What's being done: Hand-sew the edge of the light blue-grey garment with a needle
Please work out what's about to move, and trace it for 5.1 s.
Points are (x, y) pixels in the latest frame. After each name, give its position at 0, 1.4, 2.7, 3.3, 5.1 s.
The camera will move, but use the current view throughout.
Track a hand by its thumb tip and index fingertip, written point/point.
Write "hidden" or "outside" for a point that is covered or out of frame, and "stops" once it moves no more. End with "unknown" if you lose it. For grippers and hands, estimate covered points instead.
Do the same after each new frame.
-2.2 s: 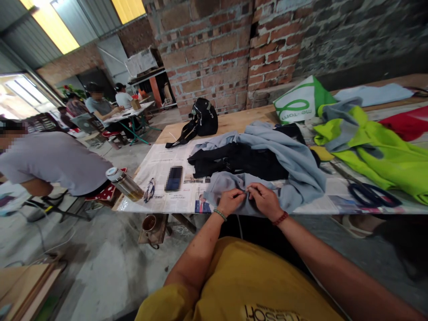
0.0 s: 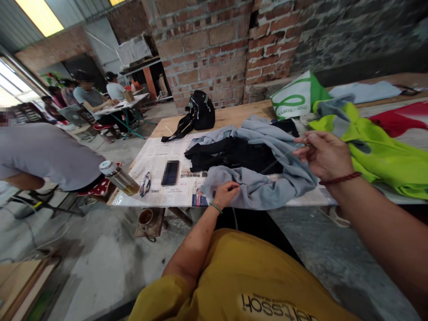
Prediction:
sewing needle with thread: (296, 141) (329, 125) (336, 124) (352, 119) hidden
right hand: (305, 135)/(305, 136) (341, 121)/(347, 118) (351, 122)/(355, 117) (372, 115)/(373, 113) unknown

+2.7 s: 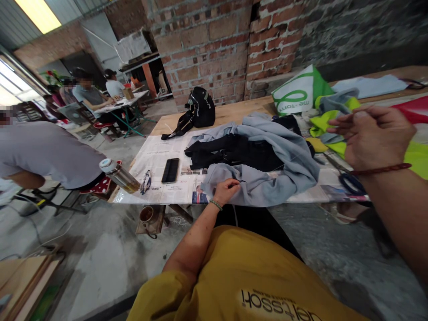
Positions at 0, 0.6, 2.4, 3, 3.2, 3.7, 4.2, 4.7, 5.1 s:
sewing needle with thread: (338, 119) (354, 114) hidden (243, 189) stops
right hand: (353, 116)/(357, 111) (375, 109)/(376, 107) unknown

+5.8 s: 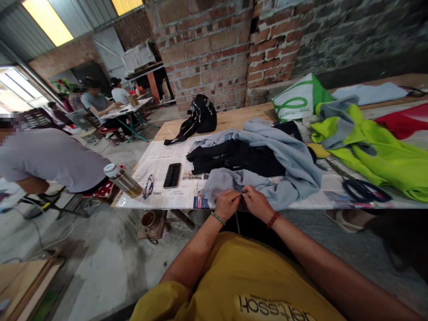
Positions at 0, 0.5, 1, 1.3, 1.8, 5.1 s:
sewing needle with thread: (241, 192) (246, 178) (240, 186) (239, 184) (247, 167) (237, 185)
right hand: (244, 195)/(240, 194) (248, 180)/(245, 182) (240, 188)/(240, 191) (239, 183)/(240, 185) (246, 164)/(250, 166) (242, 184)/(237, 188)

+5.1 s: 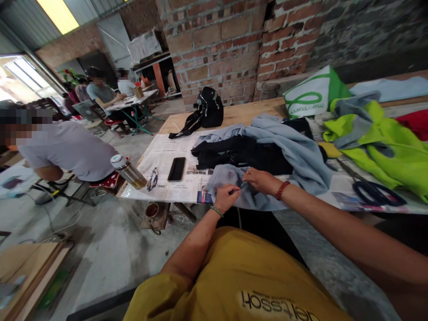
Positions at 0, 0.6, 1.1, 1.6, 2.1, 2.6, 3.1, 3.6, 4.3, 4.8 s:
sewing needle with thread: (242, 181) (242, 185) (242, 185) (243, 186) (242, 185) (239, 187) (239, 188) (241, 189) (244, 190) (251, 186)
right hand: (247, 181)/(242, 184) (247, 185)/(242, 188) (247, 185)/(242, 187) (245, 182)/(241, 183) (240, 180)/(243, 184) (238, 186)/(241, 193) (244, 198)/(241, 191) (243, 193)/(239, 190) (246, 191)/(244, 194) (253, 184)/(252, 190)

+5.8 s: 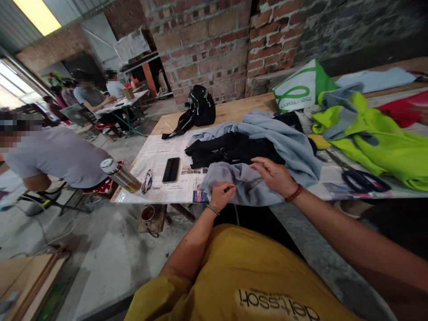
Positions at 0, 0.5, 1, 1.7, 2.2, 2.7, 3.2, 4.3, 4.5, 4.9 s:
sewing needle with thread: (251, 161) (281, 145) (303, 134) (341, 118) (268, 178) (236, 193) (234, 191) stops
right hand: (254, 167)/(250, 162) (283, 147)/(278, 146) (304, 139)/(299, 137) (346, 120)/(340, 118) (271, 180)/(266, 179) (238, 197)/(237, 202) (238, 195)/(237, 200) (238, 191)/(236, 194) (238, 192)/(235, 193) (237, 192)/(235, 187)

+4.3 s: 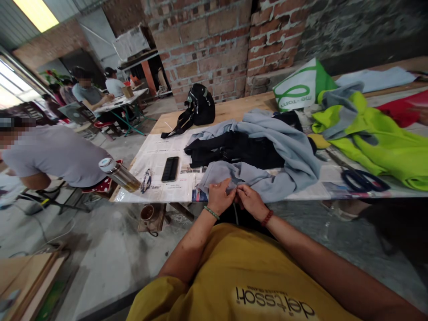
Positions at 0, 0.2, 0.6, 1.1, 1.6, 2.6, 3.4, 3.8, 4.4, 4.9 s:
sewing needle with thread: (237, 188) (236, 188) (235, 187) (239, 185) (231, 184) (234, 183) (239, 173) (256, 161) (293, 149) (317, 143)
left hand: (234, 190)/(232, 180) (233, 190)/(233, 187) (233, 191)/(236, 191) (232, 192)/(236, 191) (230, 191)/(234, 188) (231, 191)/(235, 190) stops
right hand: (237, 190)/(235, 193) (237, 191)/(234, 192) (237, 191)/(234, 187) (240, 187)/(239, 184) (234, 183)/(229, 188) (235, 184)/(235, 185) (239, 176)/(240, 171) (261, 160)/(259, 160) (296, 155)/(289, 151) (319, 148)/(314, 143)

